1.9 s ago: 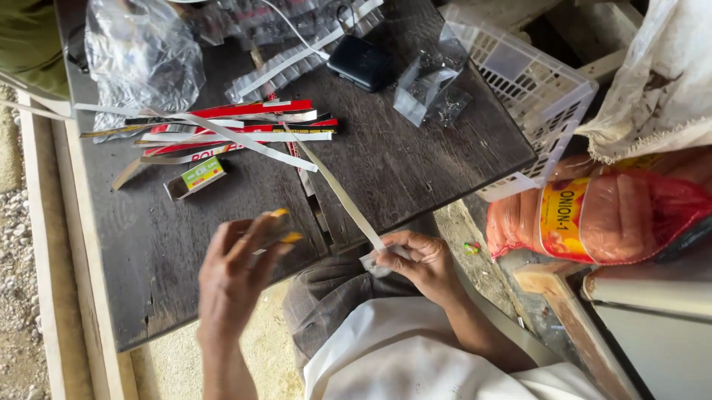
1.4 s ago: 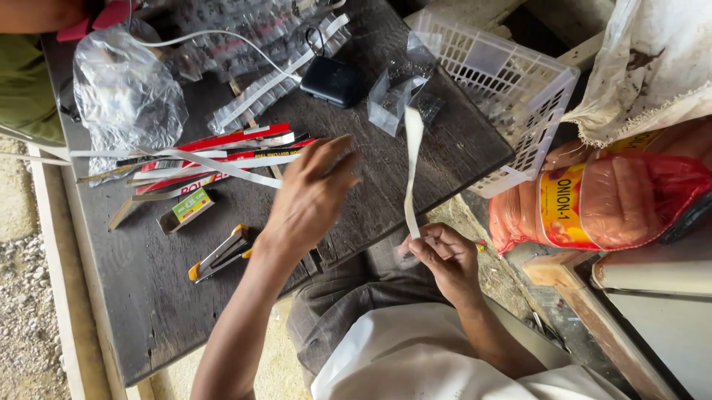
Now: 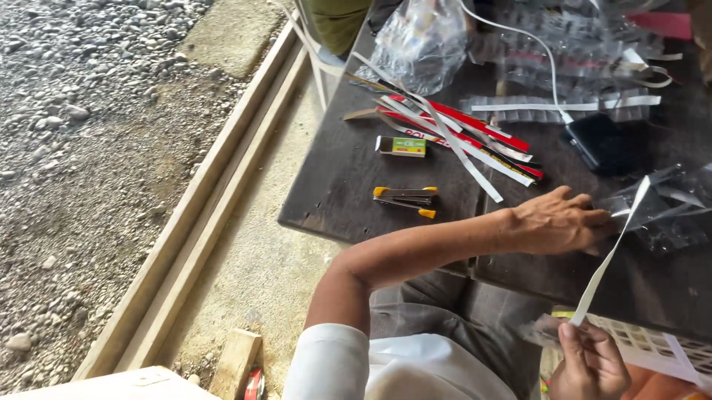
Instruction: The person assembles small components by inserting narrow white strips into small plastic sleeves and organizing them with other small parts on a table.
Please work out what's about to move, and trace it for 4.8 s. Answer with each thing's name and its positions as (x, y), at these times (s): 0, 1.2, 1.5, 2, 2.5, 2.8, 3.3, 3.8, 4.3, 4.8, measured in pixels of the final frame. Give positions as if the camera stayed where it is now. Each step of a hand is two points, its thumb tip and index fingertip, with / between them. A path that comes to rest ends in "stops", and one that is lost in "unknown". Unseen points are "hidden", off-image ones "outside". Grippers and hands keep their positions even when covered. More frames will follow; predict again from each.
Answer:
small metal stapler with yellow ends: (405, 199) (405, 199) (405, 199) (405, 199) (405, 199) (405, 199) (405, 199) (405, 199) (405, 199) (445, 251)
narrow white cardboard strip with packets at one end: (610, 253) (600, 255) (610, 255) (592, 255) (503, 264) (521, 251) (506, 245) (504, 239) (518, 248) (526, 257)
small clear plastic packet of parts: (611, 217) (529, 272) (527, 273) (519, 258) (513, 309) (511, 308) (502, 322) (504, 325) (493, 324) (517, 310)
left hand: (600, 256)/(616, 227) (524, 288)/(526, 276) (520, 293)/(527, 277) (517, 244)/(524, 235) (534, 303)/(538, 280) (510, 302)/(511, 295) (498, 317)/(496, 314) (509, 307)/(505, 302) (458, 241)/(448, 212) (448, 269)/(457, 236)
right hand: (565, 326)/(574, 322) (556, 332)/(563, 329) (563, 328)/(568, 327) (549, 329)/(550, 322) (510, 328)/(514, 319) (515, 325)/(518, 316) (522, 311)/(507, 303) (523, 327)/(502, 319) (516, 326)/(507, 320) (542, 321)/(534, 312)

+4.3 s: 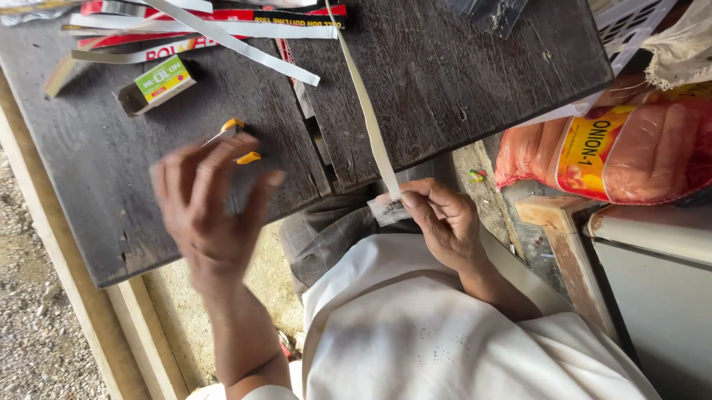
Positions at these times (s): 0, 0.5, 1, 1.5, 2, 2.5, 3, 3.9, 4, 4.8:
small metal stapler with yellow ends: (226, 140) (291, 179) (361, 198) (364, 206) (367, 207) (371, 213) (234, 152) (203, 141) stops
narrow white cardboard strip with packets at one end: (368, 111) (374, 124) (336, 167) (356, 184) (372, 203) (356, 173) (435, 222) (445, 121) (439, 123) (503, 195)
small clear plastic packet of parts: (389, 209) (397, 189) hidden hidden hidden hidden hidden hidden hidden hidden
small clear plastic packet of parts: hidden hidden hidden hidden hidden hidden hidden (385, 59) (353, 96) (400, 221)
left hand: (280, 172)/(246, 142) (307, 197)/(286, 156) (374, 213)/(361, 182) (370, 217)/(364, 193) (371, 216)/(365, 190) (378, 221)/(373, 206) (247, 162)/(217, 130) (369, 78)/(373, 35) (351, 123)/(346, 79) (409, 213)/(402, 198)
right hand: (409, 198)/(401, 194) (424, 186)/(414, 179) (410, 198)/(400, 190) (404, 205)/(394, 209) (399, 215)/(391, 205) (390, 221)/(389, 192) (406, 204)/(408, 190) (432, 178)/(435, 169) (431, 186)/(432, 176) (418, 220)/(409, 208)

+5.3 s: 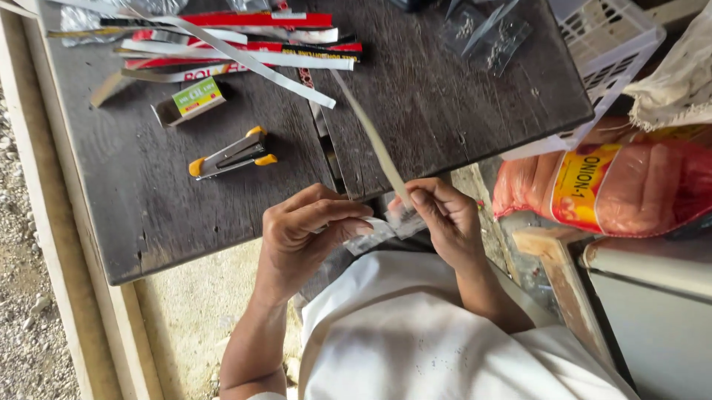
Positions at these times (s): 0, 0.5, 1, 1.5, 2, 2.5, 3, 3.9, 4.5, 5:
small metal stapler with yellow ends: (231, 154) (231, 154) (231, 154) (231, 154) (231, 154) (231, 154) (330, 197) (353, 206) (358, 207) (367, 213)
narrow white cardboard strip with packets at one end: (373, 139) (346, 150) (363, 161) (351, 164) (361, 197) (354, 145) (357, 134) (347, 171) (341, 242) (379, 240)
small clear plastic packet of parts: (370, 233) (390, 239) (387, 235) (385, 238) (384, 234) (388, 221) (390, 206) hidden hidden hidden
left hand: (371, 225)/(368, 212) (387, 218)/(352, 178) (374, 239)/(364, 218) (382, 223)/(370, 219) (378, 224)/(367, 220) (276, 175)/(238, 127) (339, 218)/(328, 177) (361, 220)/(350, 187) (360, 226)/(355, 192) (374, 228)/(367, 205)
right hand: (411, 194)/(403, 190) (406, 210)/(384, 212) (403, 220)/(393, 217) (399, 228)/(391, 219) (395, 220)/(390, 216) (409, 211)/(405, 208) (414, 203)/(418, 193) (408, 212)/(401, 206) (406, 216)/(396, 211) (392, 227)/(388, 193)

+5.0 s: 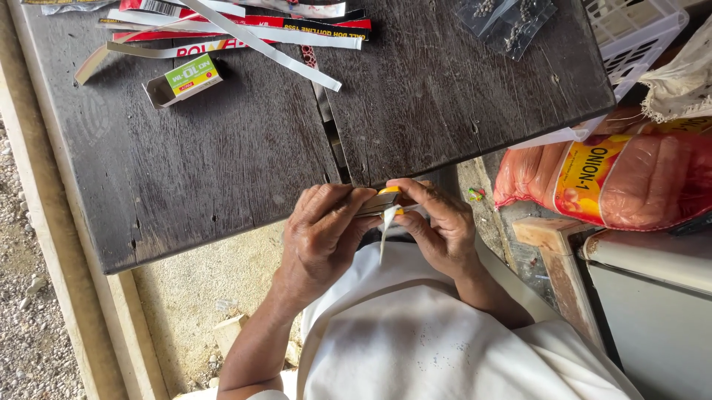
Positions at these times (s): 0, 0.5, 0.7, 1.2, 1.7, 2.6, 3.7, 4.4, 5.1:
small metal stapler with yellow ends: (376, 202) (295, 176) (241, 143) (241, 143) (241, 143) (241, 143) (241, 143) (350, 198) (376, 197)
narrow white cardboard strip with packets at one end: (386, 230) (360, 158) (406, 140) (450, 125) (444, 130) (396, 158) (383, 163) (372, 189) (357, 226)
small clear plastic packet of parts: hidden (404, 217) (425, 203) hidden hidden hidden hidden hidden hidden
small clear plastic packet of parts: hidden hidden hidden hidden (353, 109) (404, 218) (393, 219) (403, 201) (406, 208)
left hand: (381, 218)/(375, 193) (307, 193)/(288, 159) (289, 158)/(256, 108) (491, 14)/outside (356, 128)/(346, 100) (403, 216)/(394, 212) (352, 189)/(338, 168) (342, 212)/(337, 171) (375, 217)/(372, 181)
right hand: (400, 216)/(397, 181) (401, 213)/(403, 190) (429, 197)/(430, 192) (450, 185)/(452, 178) (444, 186)/(433, 180) (421, 199)/(412, 196) (413, 212)/(405, 205) (426, 196)/(413, 190) (416, 207)/(402, 202)

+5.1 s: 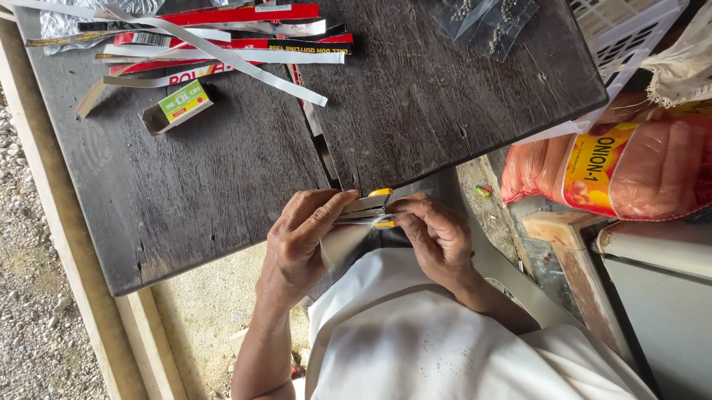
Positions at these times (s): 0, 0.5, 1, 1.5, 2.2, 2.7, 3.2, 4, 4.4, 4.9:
small metal stapler with yellow ends: (360, 209) (364, 215) (367, 224) (244, 159) stops
narrow white cardboard strip with packets at one end: (347, 238) (352, 217) (348, 230) (416, 182) (463, 167) (506, 159) (438, 204) (450, 147) (390, 138) (368, 146)
small clear plastic packet of parts: (395, 217) (398, 222) (385, 239) (422, 216) (458, 210) hidden hidden hidden hidden hidden
small clear plastic packet of parts: outside outside outside outside outside (452, 14) (389, 253) (391, 265) (373, 225) (399, 224)
left hand: (361, 229)/(356, 194) (361, 225)/(358, 202) (361, 237)/(348, 238) (285, 171)/(251, 121) outside outside/(414, 9) (385, 296)/(393, 268) (360, 276)/(371, 256) (375, 216)/(367, 195) (406, 198)/(379, 180)
right hand: (403, 215)/(390, 211) (394, 231)/(403, 194) (383, 234)/(382, 204) (418, 210)/(429, 209) (457, 203)/(456, 203) (471, 197)/(468, 196) (413, 225)/(405, 217) (439, 207)/(434, 203) (423, 182)/(411, 184) (411, 212)/(399, 203)

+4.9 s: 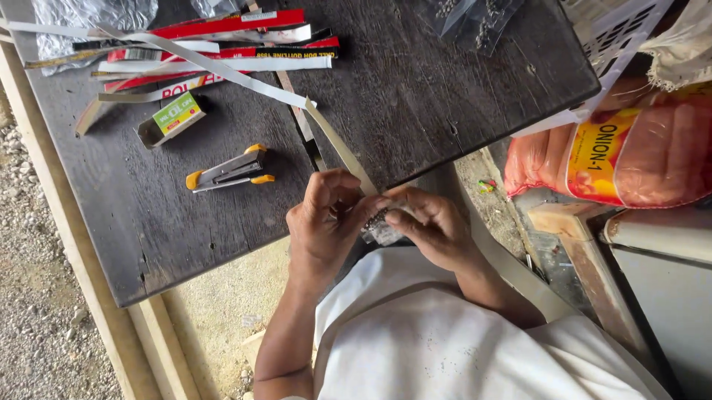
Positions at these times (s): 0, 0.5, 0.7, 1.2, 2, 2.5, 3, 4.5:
small metal stapler with yellow ends: (229, 170) (229, 170) (229, 170) (229, 170) (229, 170) (229, 170) (280, 194) (339, 206)
narrow white cardboard strip with packets at one end: (343, 150) (357, 173) (354, 164) (361, 164) (358, 129) (393, 115) (355, 141) (319, 193)
small clear plastic packet of parts: (382, 226) (386, 220) (388, 218) (388, 217) (376, 211) (394, 177) (378, 197) hidden
left hand: (382, 199)/(354, 183) (379, 207)/(369, 210) (381, 206)/(367, 208) (380, 206)/(366, 207) (365, 186)/(360, 191) (271, 189)/(238, 143) (297, 206)/(279, 163) (351, 216)/(344, 189)
right hand: (390, 213)/(379, 205) (394, 214)/(382, 208) (401, 206)/(389, 196) (398, 204)/(391, 194) (379, 190)/(374, 185) (410, 170)/(406, 163) (390, 183)/(384, 176) (375, 212)/(372, 182)

